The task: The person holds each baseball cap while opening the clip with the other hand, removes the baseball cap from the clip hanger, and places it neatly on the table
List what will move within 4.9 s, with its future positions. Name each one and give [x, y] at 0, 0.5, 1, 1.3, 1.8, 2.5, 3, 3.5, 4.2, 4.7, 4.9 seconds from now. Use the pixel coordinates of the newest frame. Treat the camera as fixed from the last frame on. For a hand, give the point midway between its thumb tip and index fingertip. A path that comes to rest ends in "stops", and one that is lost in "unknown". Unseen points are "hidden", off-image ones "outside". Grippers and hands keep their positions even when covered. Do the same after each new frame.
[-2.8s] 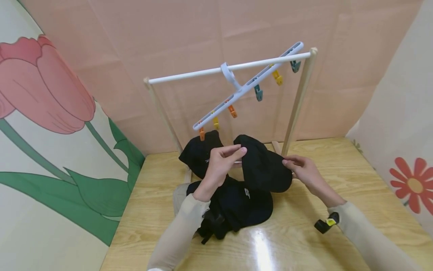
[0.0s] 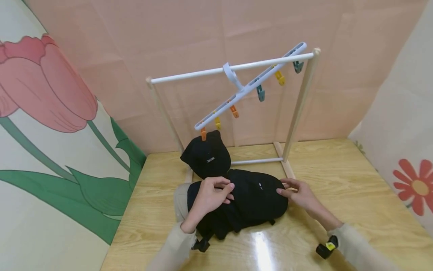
left hand: [243, 186] [245, 192] [244, 194] [242, 193] [243, 195] [242, 194] [239, 190] [229, 180] [212, 163] [204, 154] [202, 152]
right hand: [287, 186] [285, 190] [284, 190] [283, 191] [285, 193] [286, 192] [283, 183] [269, 168] [246, 150] [234, 144] [230, 142]

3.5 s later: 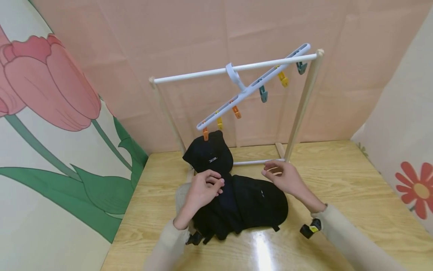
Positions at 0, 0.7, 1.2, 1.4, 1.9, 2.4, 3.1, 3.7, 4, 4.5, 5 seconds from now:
left hand: [231, 180] [214, 162] [206, 154] [204, 152] [202, 147] [205, 143] stops
right hand: [271, 169] [248, 151] [236, 144] [232, 142] [223, 139] [217, 136] [214, 132] [210, 132] [210, 130] [211, 129] [210, 126]

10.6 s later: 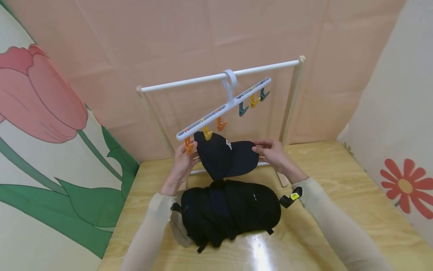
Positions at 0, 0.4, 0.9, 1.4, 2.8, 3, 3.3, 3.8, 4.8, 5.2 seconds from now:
navy baseball cap with white logo: [225, 156] [234, 153] [243, 154] [253, 155] [268, 151] [269, 154] [272, 160] [277, 166] [274, 180] [274, 185]
left hand: [206, 141] [216, 136] [227, 137] [239, 138] [252, 130] [252, 134] [251, 144] [255, 150] [253, 165] [253, 172]
right hand: [261, 145] [270, 143] [280, 145] [288, 147] [306, 142] [308, 144] [310, 151] [313, 155] [311, 168] [310, 173]

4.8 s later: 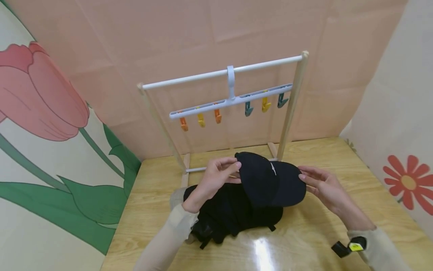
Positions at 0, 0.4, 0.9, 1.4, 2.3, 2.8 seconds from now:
navy baseball cap with white logo: [269, 181] [268, 186] [267, 188] [266, 192] [266, 198] [268, 199]
left hand: [249, 164] [248, 171] [247, 173] [247, 178] [251, 187] [254, 189]
right hand: [306, 172] [305, 176] [304, 181] [302, 183] [300, 192] [300, 194]

